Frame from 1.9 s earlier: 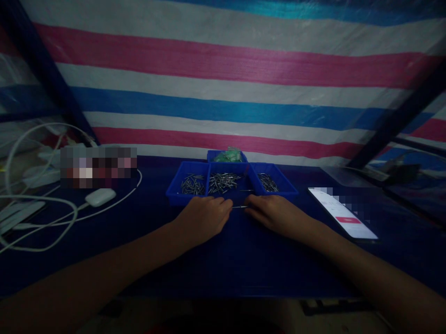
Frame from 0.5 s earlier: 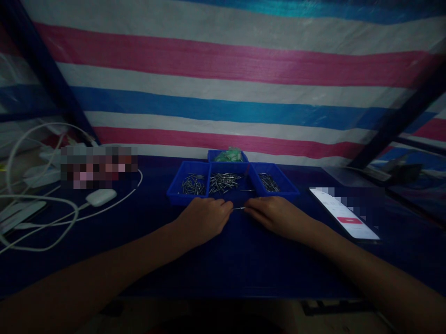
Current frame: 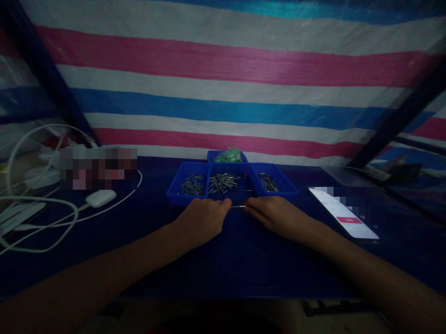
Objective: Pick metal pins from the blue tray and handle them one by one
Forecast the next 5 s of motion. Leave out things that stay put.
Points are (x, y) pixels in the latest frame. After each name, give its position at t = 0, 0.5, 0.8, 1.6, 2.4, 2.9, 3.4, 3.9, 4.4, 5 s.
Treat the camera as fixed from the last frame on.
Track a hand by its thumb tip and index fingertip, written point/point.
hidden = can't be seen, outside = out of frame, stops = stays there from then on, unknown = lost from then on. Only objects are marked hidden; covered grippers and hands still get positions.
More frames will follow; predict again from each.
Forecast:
thin metal pin: (238, 206) (238, 204) (264, 178) hidden hidden hidden hidden hidden hidden hidden
thin metal pin: (247, 190) (247, 190) (247, 190) (246, 191) hidden hidden (239, 213) (236, 211) (236, 211) (235, 215)
left hand: (225, 211)/(225, 211) (228, 207)/(225, 210) (230, 215)/(224, 215) (227, 218)/(225, 218) (227, 220)/(225, 218) (234, 222)/(228, 218) (234, 218)/(228, 218) (229, 214)/(224, 215) stops
right hand: (248, 211)/(247, 214) (249, 209)/(249, 213) (268, 182)/(269, 184) (241, 203)/(240, 188) (253, 213)/(240, 208) (249, 220)/(243, 221) (246, 216)/(243, 219) (245, 213)/(243, 216) (246, 215)/(244, 218) (247, 218)/(246, 220)

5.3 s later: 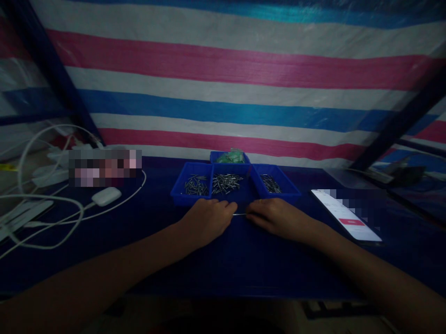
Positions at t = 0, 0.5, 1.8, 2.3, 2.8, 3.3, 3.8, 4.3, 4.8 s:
left hand: (230, 215)/(230, 214) (233, 213)/(228, 215) (237, 222)/(232, 221) (237, 220)/(230, 221) (234, 218)/(230, 218) (236, 217)/(232, 216) (239, 216)/(232, 218) (234, 216)/(229, 220) (237, 210)/(241, 211)
right hand: (250, 218)/(250, 222) (251, 216)/(251, 220) (246, 224)/(243, 220) (249, 218)/(250, 220) (253, 219)/(253, 219) (251, 218)/(252, 220) (250, 215)/(250, 218) (247, 207)/(251, 220) (247, 212)/(250, 223)

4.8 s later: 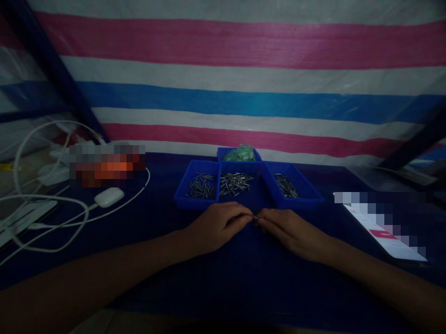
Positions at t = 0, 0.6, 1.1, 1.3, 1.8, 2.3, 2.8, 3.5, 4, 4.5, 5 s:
thin metal pin: (254, 217) (248, 227) (251, 225) (253, 223) (253, 221) (252, 221) (253, 220) (254, 222) stops
left hand: (249, 219)/(253, 220) (246, 234)/(249, 229) (249, 231)/(241, 230) (246, 228)/(239, 230) (243, 226)/(237, 226) (242, 224)/(237, 225) (242, 222)/(236, 224) (244, 224)/(236, 226) (242, 222)/(237, 225) (242, 222)/(237, 226) (246, 228)/(241, 228)
right hand: (260, 222)/(263, 233) (258, 231)/(253, 231) (263, 230)/(258, 232) (266, 228)/(261, 227) stops

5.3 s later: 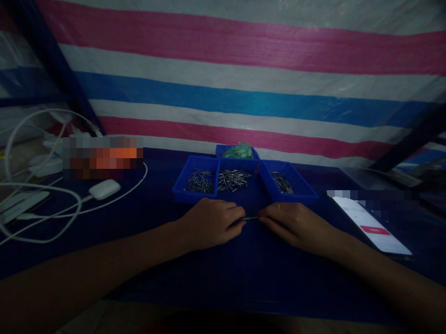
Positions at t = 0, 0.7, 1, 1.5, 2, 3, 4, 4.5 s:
thin metal pin: (251, 218) (255, 221) (256, 226) (254, 228) (252, 226) (252, 221) stops
left hand: (243, 223)/(239, 223) (251, 227)/(253, 220) (253, 230)/(256, 224) (248, 232)/(245, 228) (251, 232)/(241, 226) (241, 223)/(235, 222) (242, 221)/(239, 220) (240, 220)/(237, 218)
right hand: (264, 222)/(258, 223) (263, 225)/(260, 227) (260, 229)/(259, 233) (261, 239)/(260, 232) (262, 229)/(258, 231) (263, 227)/(259, 225) (264, 225)/(263, 227) (266, 224)/(265, 224)

